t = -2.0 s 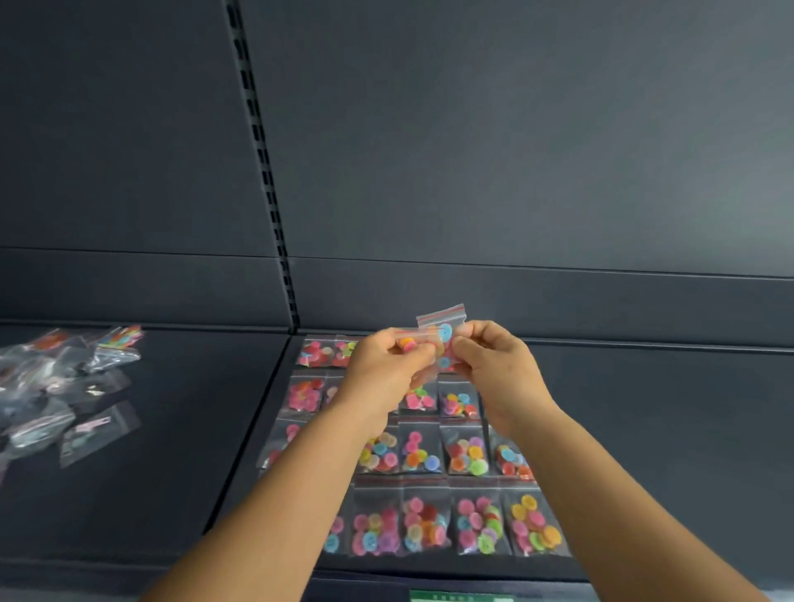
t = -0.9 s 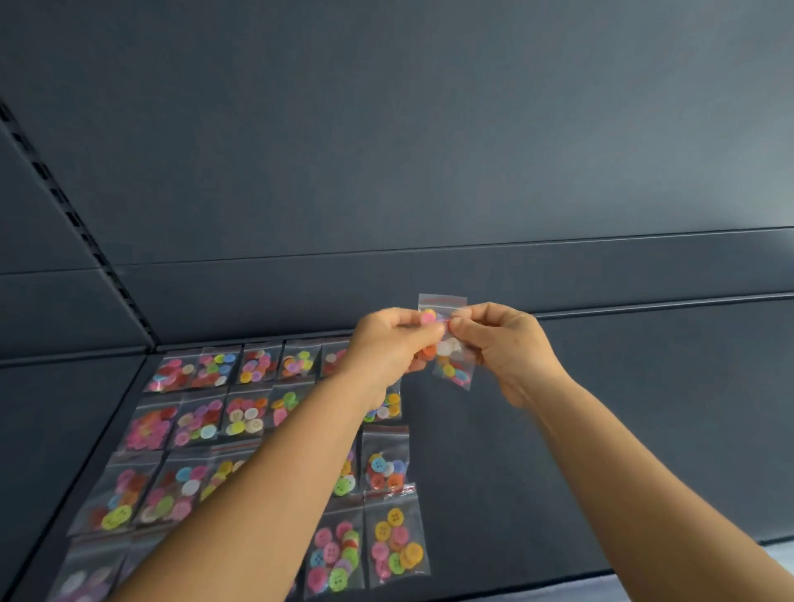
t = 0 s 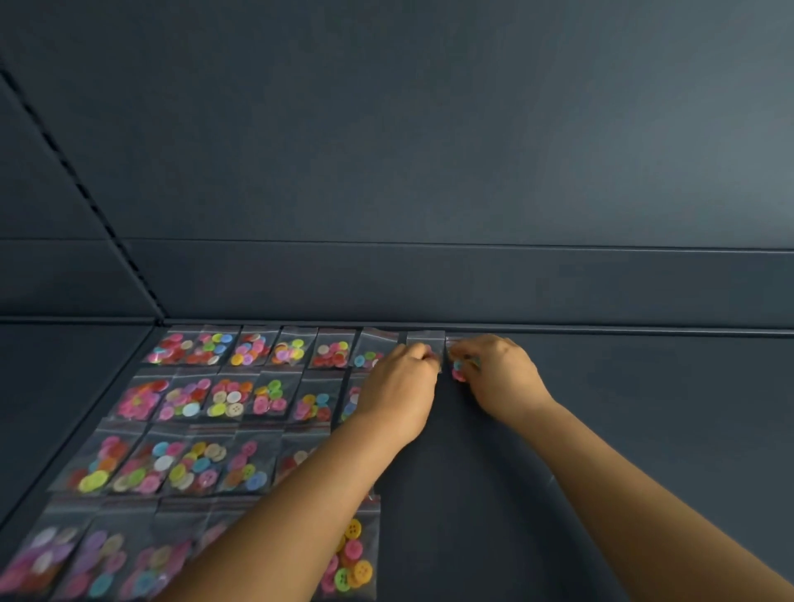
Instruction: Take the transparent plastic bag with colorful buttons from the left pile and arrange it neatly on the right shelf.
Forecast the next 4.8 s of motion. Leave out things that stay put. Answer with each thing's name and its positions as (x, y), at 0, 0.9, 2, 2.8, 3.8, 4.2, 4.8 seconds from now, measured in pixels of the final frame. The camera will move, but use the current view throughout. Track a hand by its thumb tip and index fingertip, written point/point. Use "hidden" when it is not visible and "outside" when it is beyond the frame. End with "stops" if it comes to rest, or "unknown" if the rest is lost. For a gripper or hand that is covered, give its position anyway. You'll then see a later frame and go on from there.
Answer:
clear bag of colorful buttons: hidden hidden outside outside outside outside (38, 459)
clear bag of colorful buttons: hidden hidden outside outside outside outside (131, 448)
left hand: (422, 372)/(436, 350) (418, 361)/(418, 345) outside outside outside outside (179, 375)/(193, 401)
right hand: (467, 361)/(461, 366) (444, 355)/(439, 341) outside outside outside outside (235, 383)/(222, 411)

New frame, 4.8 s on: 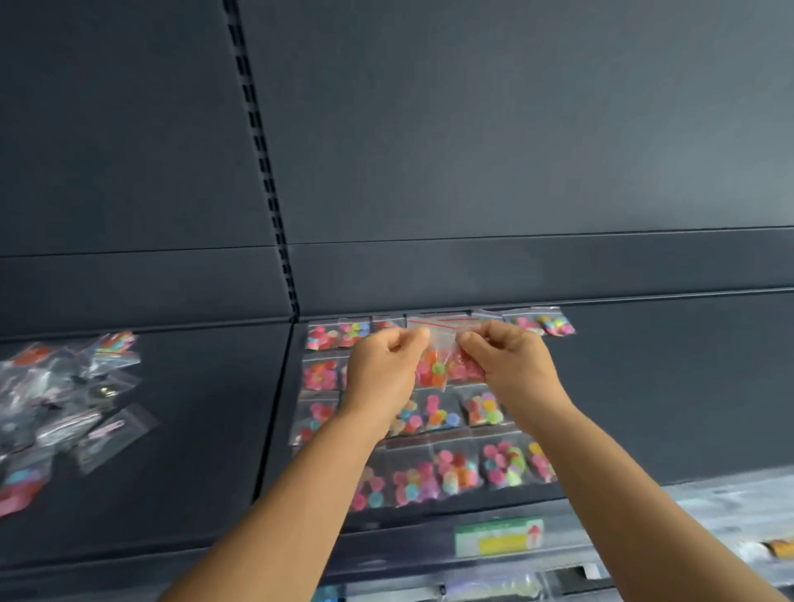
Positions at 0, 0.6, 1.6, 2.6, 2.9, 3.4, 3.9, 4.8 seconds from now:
clear bag of colorful buttons: (431, 357) (568, 357) (559, 357) (545, 356) stops
clear bag of colorful buttons: (465, 355) (591, 357) (574, 353) stops
clear bag of colorful buttons: (21, 484) (21, 484) (21, 484) (21, 484) (21, 484) (25, 473) outside (27, 373)
left hand: (424, 326)/(431, 347) (545, 335)/(544, 334) (547, 357)/(547, 352) (281, 404)/(263, 349) (113, 455)/(100, 398) (24, 475)/(24, 456) (11, 448)/outside (0, 363)/(12, 369)
right hand: (459, 332)/(457, 352) (600, 339)/(591, 340) (579, 348)/(567, 351) (281, 405)/(296, 337) (106, 455)/(134, 380) (41, 467)/(51, 432) outside/(6, 439) (99, 347)/(91, 340)

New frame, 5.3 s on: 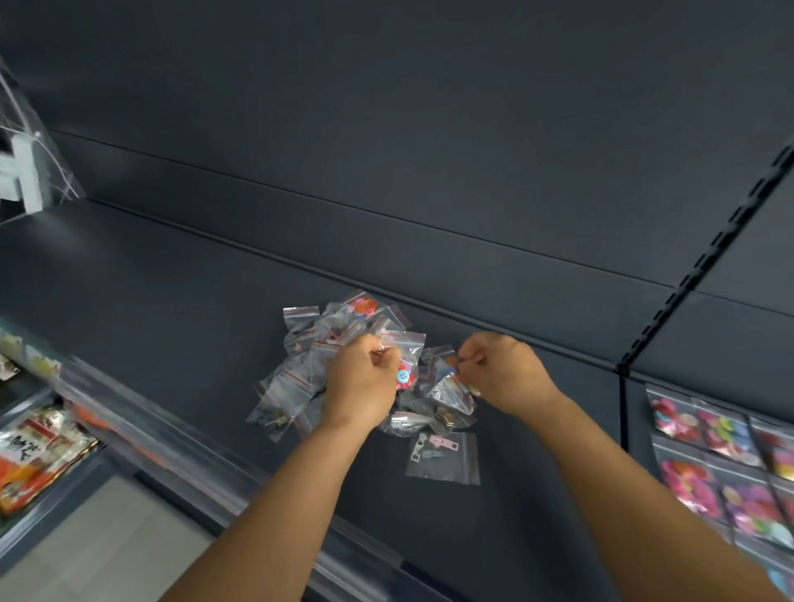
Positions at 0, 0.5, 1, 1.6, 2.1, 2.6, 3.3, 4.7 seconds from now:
clear bag of colorful buttons: (402, 362) (405, 371) (494, 404) outside outside outside outside hidden
clear bag of colorful buttons: (447, 372) (449, 380) (546, 426) outside outside outside outside hidden
left hand: (391, 346)/(396, 354) (390, 354)/(396, 356) (512, 419)/(508, 402) outside outside outside outside (419, 466)/(408, 390)
right hand: (461, 363)/(458, 358) (460, 373)/(466, 376) (538, 411)/(538, 424) outside outside outside outside (442, 474)/(469, 399)

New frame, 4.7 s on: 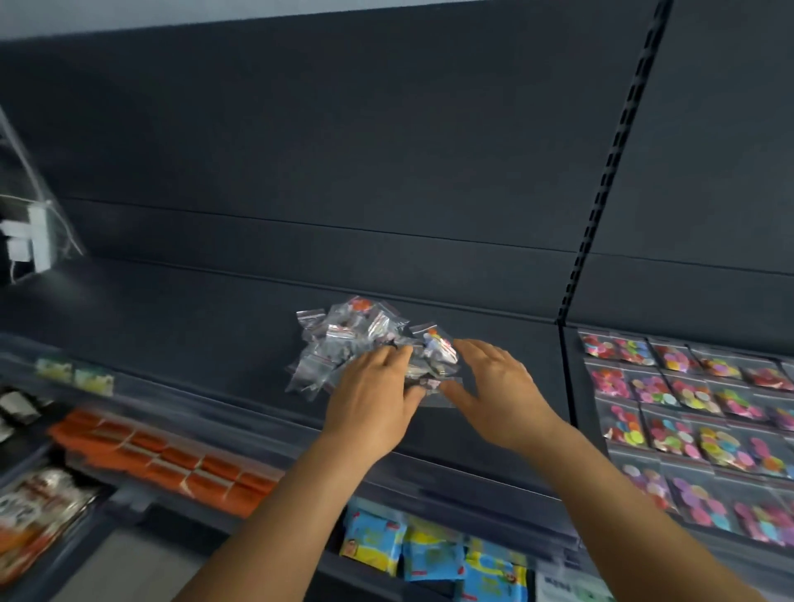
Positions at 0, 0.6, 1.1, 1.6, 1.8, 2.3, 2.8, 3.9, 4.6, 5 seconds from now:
clear bag of colorful buttons: (360, 305) (360, 305) (366, 306) (375, 294) (389, 289) (420, 309) (450, 318) outside outside outside
clear bag of colorful buttons: (432, 338) (432, 338) (432, 338) (432, 338) (427, 335) (428, 336) (489, 320) outside outside outside
left hand: (423, 376)/(408, 331) (358, 304)/(354, 282) (359, 297)/(362, 298) (372, 290)/(373, 289) (392, 289)/(386, 281) (423, 312)/(418, 304) (453, 316)/(453, 318) outside outside outside
right hand: (439, 378)/(449, 332) (393, 312)/(397, 295) (391, 306)/(379, 305) (434, 323)/(435, 305) (439, 338)/(447, 326) (437, 341)/(435, 343) (493, 313)/(501, 311) outside outside outside

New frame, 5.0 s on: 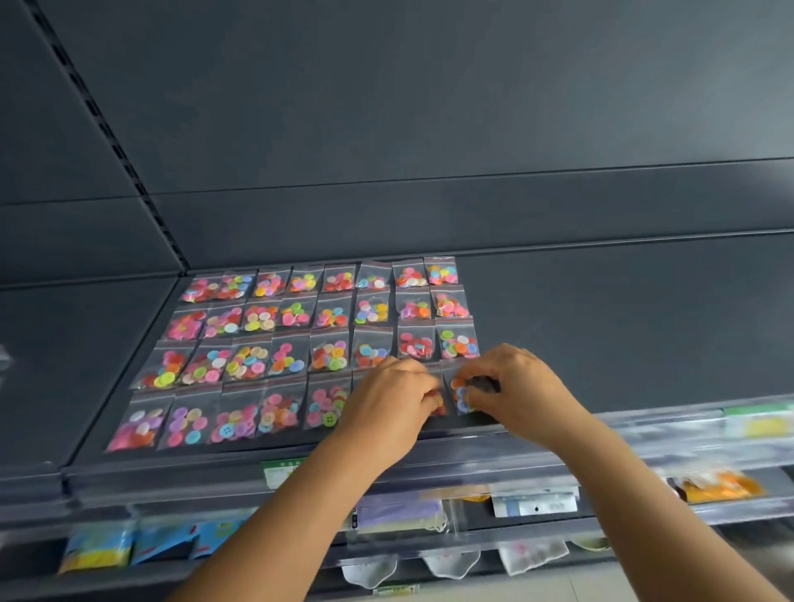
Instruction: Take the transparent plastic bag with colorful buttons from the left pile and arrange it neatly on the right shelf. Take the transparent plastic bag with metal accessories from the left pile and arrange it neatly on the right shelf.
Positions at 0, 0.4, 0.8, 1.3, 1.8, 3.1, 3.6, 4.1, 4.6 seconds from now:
clear bag of colorful buttons: (437, 400) (432, 396) hidden hidden hidden hidden hidden hidden (420, 386)
clear bag of metal accessories: hidden hidden hidden hidden outside outside outside (209, 272) (377, 271)
clear bag of metal accessories: hidden hidden hidden outside outside outside (1, 380) (239, 306) (406, 290)
left hand: (439, 386)/(440, 381) (432, 385)/(429, 360) (320, 364)/(307, 313) (28, 396)/(16, 343) outside outside outside (208, 281)/(208, 283) (389, 272)/(390, 259)
right hand: (466, 384)/(458, 388) (446, 377)/(444, 355) (320, 370)/(325, 310) (37, 401)/(56, 339) outside outside outside (232, 278)/(220, 265) (389, 260)/(385, 253)

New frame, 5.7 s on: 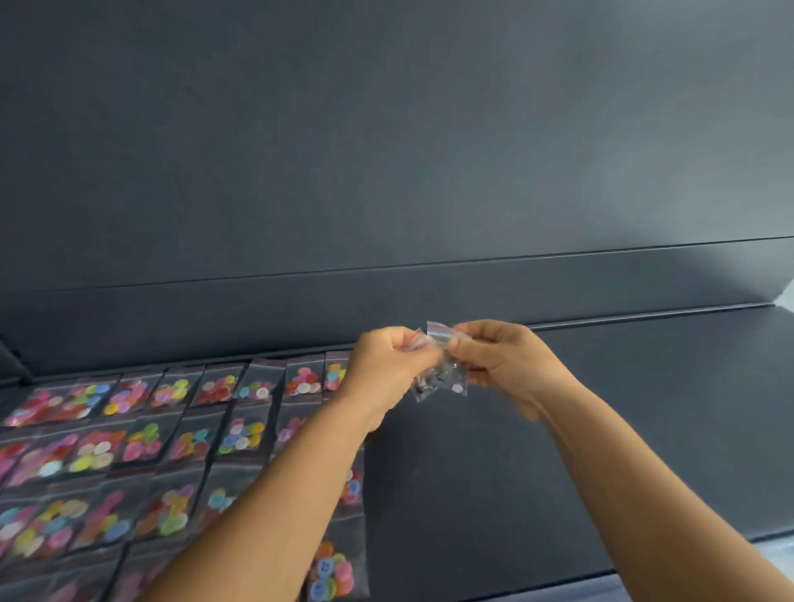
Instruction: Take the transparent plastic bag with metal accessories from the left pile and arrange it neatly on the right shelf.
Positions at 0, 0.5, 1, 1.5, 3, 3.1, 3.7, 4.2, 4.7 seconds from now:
clear bag of metal accessories: (426, 369) (477, 375) (472, 362) (469, 351) (364, 417) (364, 417) hidden hidden hidden
clear bag of metal accessories: (449, 362) (511, 358) (501, 359) (492, 346) (382, 431) hidden hidden hidden hidden
left hand: (441, 353)/(431, 357) (471, 352)/(475, 359) (465, 371)/(463, 356) (464, 354)/(456, 344) outside outside outside outside outside
right hand: (444, 344)/(443, 339) (500, 354)/(502, 346) (493, 370)/(482, 366) (485, 356)/(473, 345) (2, 587)/(32, 486) outside outside outside outside

